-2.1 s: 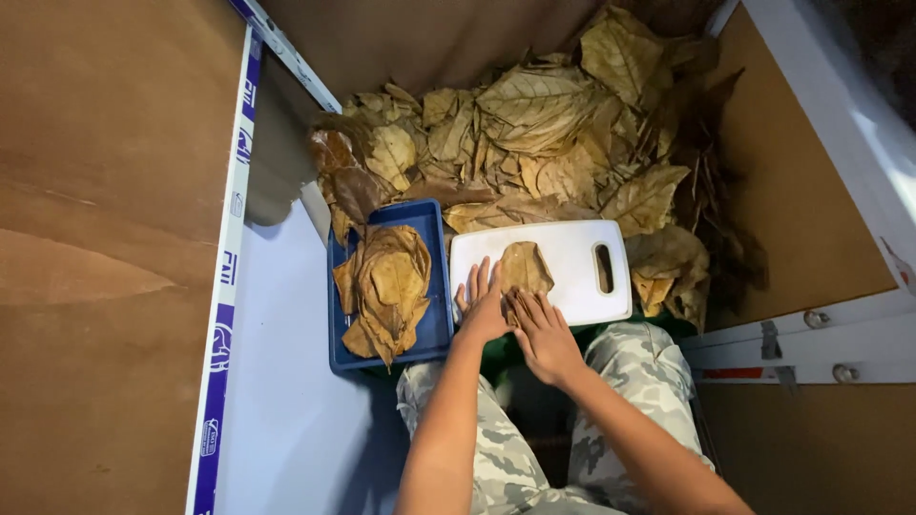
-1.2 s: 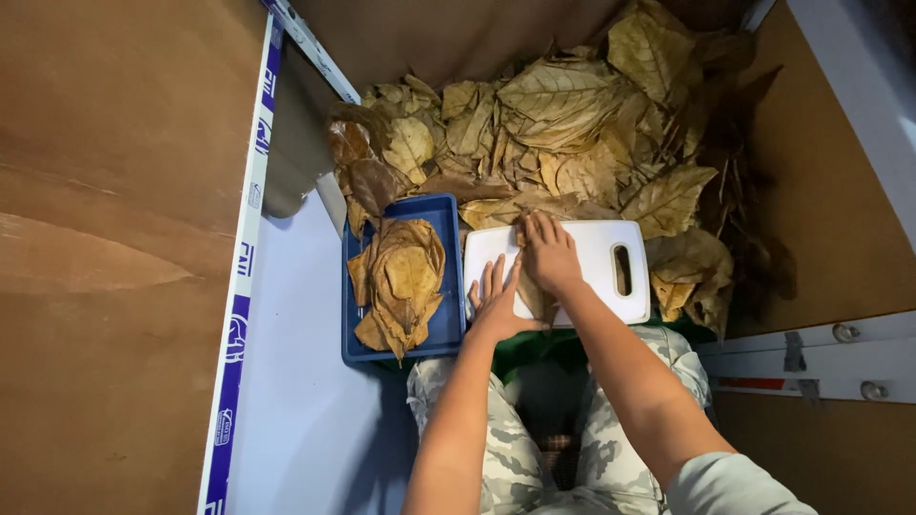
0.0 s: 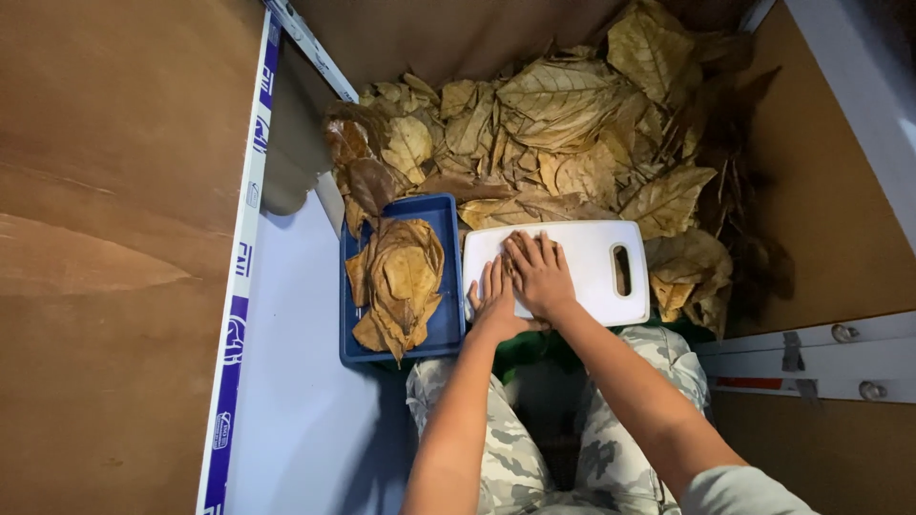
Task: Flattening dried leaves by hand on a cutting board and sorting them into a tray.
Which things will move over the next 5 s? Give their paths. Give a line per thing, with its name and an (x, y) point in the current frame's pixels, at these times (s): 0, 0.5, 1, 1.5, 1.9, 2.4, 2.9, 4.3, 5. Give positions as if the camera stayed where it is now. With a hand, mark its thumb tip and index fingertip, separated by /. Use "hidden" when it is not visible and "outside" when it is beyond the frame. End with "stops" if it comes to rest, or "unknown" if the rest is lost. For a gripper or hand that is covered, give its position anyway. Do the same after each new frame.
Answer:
small tan dried leaf: (530, 279) (530, 279) (530, 279) (530, 279) (530, 279) (530, 279) (530, 279) (392, 261) (406, 268)
crumpled brown rag: (514, 257) (539, 242) (540, 293) (548, 243) (564, 254) (526, 286) (529, 237) (572, 236) (572, 236)
left hand: (543, 323)/(509, 263) (546, 326)/(520, 267) (535, 322)/(519, 260) (549, 327)/(516, 261) (550, 324)/(514, 259) (525, 311)/(508, 259) (551, 329)/(517, 261) (532, 304)/(500, 261) (535, 302)/(505, 261)
right hand: (511, 275)/(507, 241) (553, 247)/(537, 218) (537, 313)/(539, 281) (540, 257)/(549, 224) (569, 251)/(555, 223) (522, 306)/(519, 275) (535, 251)/(529, 215) (398, 289)/(381, 275) (532, 151)/(522, 132)

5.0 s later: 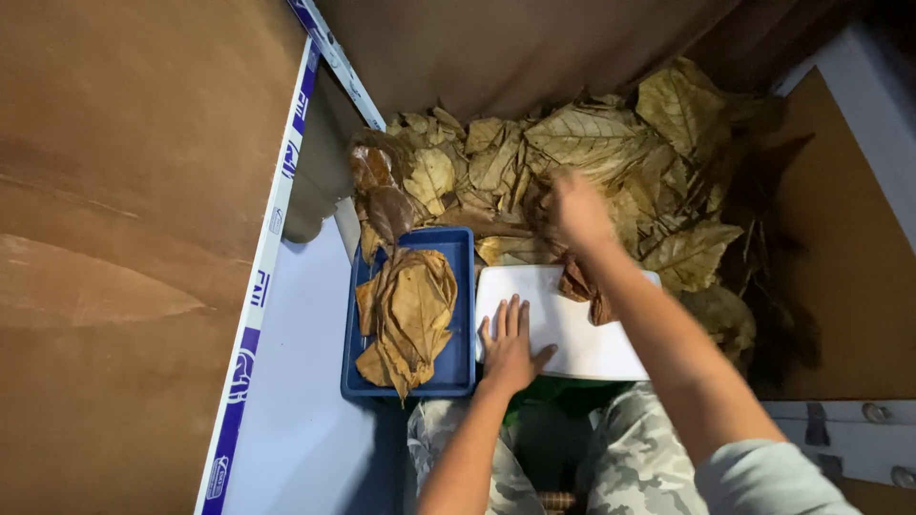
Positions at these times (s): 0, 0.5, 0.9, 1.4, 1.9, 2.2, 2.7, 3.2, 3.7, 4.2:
crumpled brown rag: (584, 286) (584, 286) (584, 286) (584, 286) (584, 286) (584, 286) (584, 286) (604, 276) (584, 338) (552, 330)
pointed tan dried leaf: (587, 140) (587, 140) (580, 136) (553, 161) (544, 299) (544, 304) (566, 305) (574, 319) stops
left hand: (555, 349)/(526, 303) (558, 342)/(528, 301) (556, 342)/(528, 299) (554, 344)/(527, 300) (551, 355)/(532, 306) (530, 347)/(523, 313) (537, 343)/(539, 313) (579, 370)/(544, 316) (571, 372)/(541, 306) (548, 370)/(534, 305)
right hand: (561, 194)/(552, 174) (563, 175)/(574, 134) (567, 164)/(572, 138) (557, 183)/(540, 169) (544, 319)/(546, 304) (528, 332)/(530, 315) (547, 330)/(560, 299) (588, 303)/(597, 282) (575, 318)/(587, 308) (557, 350)/(555, 316)

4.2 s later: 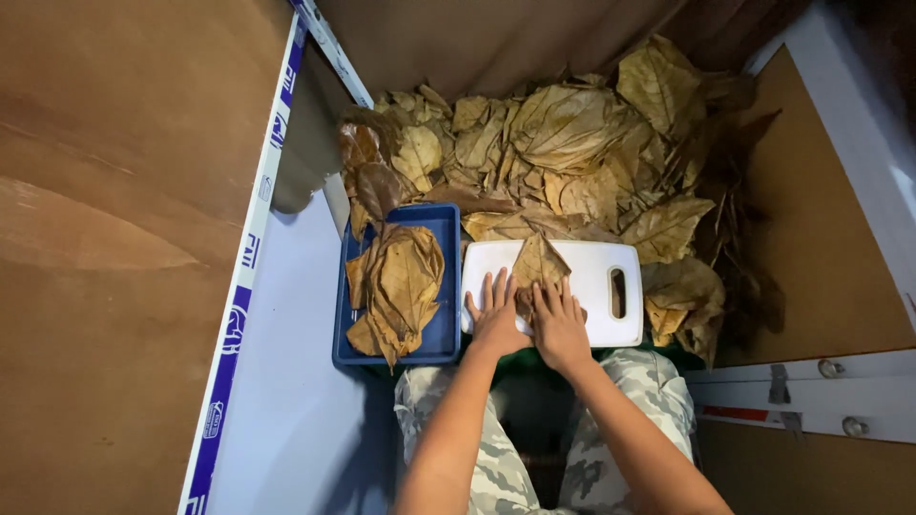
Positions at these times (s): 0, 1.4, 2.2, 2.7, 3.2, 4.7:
crumpled brown rag: (531, 300) (545, 269) (528, 296) (538, 267) (551, 237) (538, 247)
left hand: (525, 336)/(513, 276) (545, 345)/(520, 285) (525, 331)/(516, 282) (542, 343)/(522, 278) stops
right hand: (535, 318)/(534, 287) (547, 280)/(536, 259) (525, 333)/(523, 305) (531, 299)/(532, 269) (555, 270)/(548, 231) (541, 274)/(537, 241)

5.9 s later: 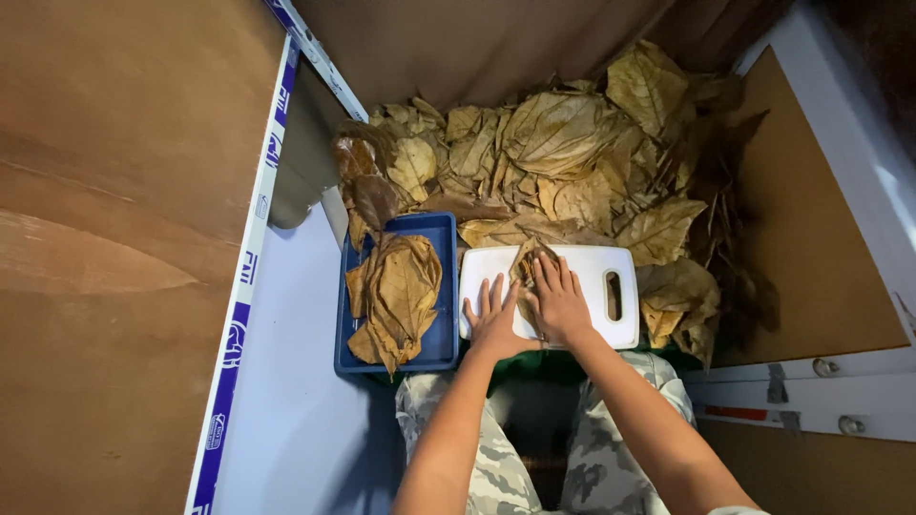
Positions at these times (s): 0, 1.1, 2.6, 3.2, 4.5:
crumpled brown rag: (537, 267) (533, 308) (532, 309) (516, 264) (537, 262)
left hand: (545, 344)/(517, 280) (538, 342)/(511, 279) (525, 340)/(512, 280) (540, 346)/(509, 282) (545, 344)/(513, 278)
right hand: (525, 296)/(534, 263) (536, 335)/(531, 306) (530, 335)/(531, 308) (512, 283)/(511, 254) (534, 286)/(532, 257)

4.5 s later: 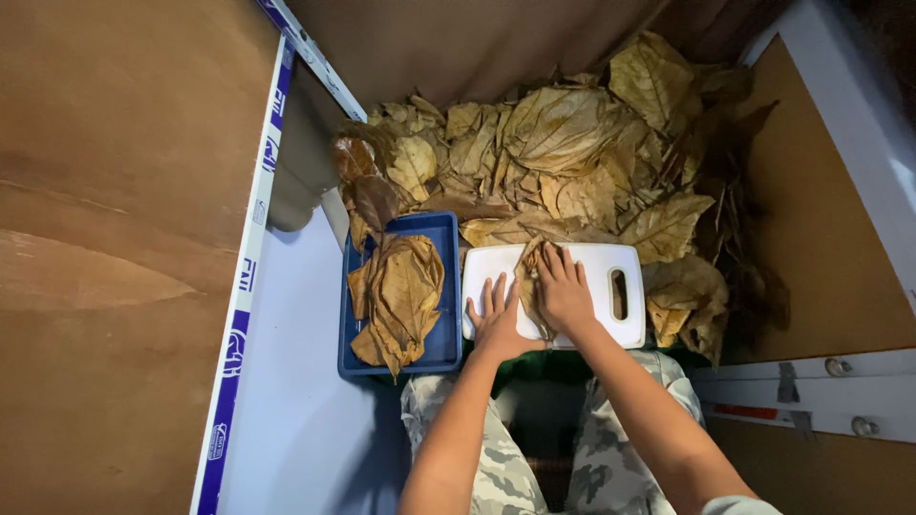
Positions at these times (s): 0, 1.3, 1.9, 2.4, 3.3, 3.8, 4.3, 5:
crumpled brown rag: (541, 260) (553, 258) (540, 310) (523, 279) (548, 315) (525, 277) (532, 239) (544, 265)
right hand: (538, 285)/(535, 255) (541, 279)/(543, 251) (550, 337)/(533, 310) (523, 302)/(515, 276) (550, 337)/(536, 318) (524, 300)/(519, 270) (539, 257)/(534, 232) (544, 286)/(536, 257)

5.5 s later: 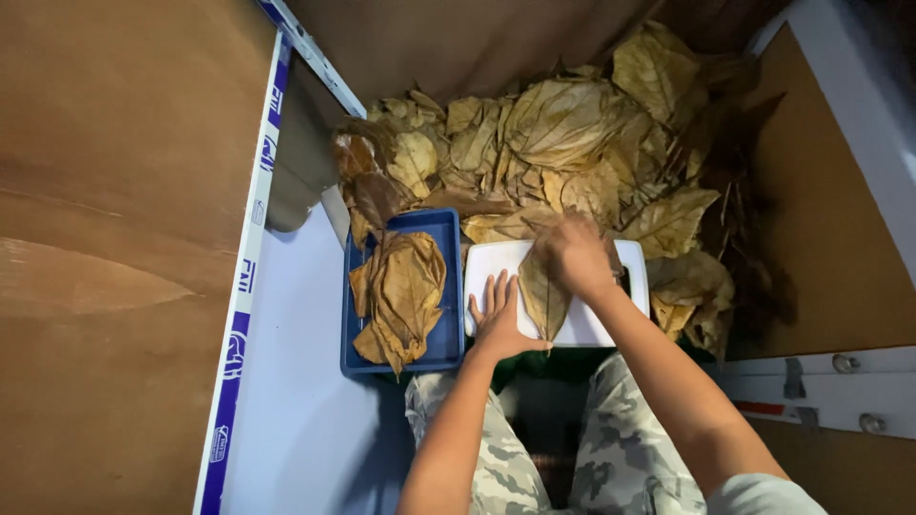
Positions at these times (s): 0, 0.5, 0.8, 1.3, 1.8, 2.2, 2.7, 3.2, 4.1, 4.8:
crumpled brown rag: (587, 250) (583, 235) (583, 235) (588, 218) (549, 302) (542, 274) (528, 232) (561, 303) (553, 241) (533, 283)
pointed tan dried leaf: (542, 290) (531, 285) (548, 273) (563, 285) stops
left hand: (553, 347)/(515, 275) (540, 320)/(519, 288) (523, 324)/(532, 285) (548, 342)/(550, 303) (539, 328)/(530, 311) (543, 332)/(525, 283) (555, 336)/(522, 277) (554, 336)/(526, 276) (560, 343)/(522, 275) (524, 331)/(519, 280)
right hand: (551, 247)/(545, 242) (519, 281)/(522, 274) (547, 266)/(552, 264) (598, 244)/(592, 220) (551, 330)/(537, 306) (535, 298)/(536, 275) (531, 256)/(525, 227) (555, 342)/(549, 310) (560, 263)/(547, 233) (524, 315)/(529, 283)

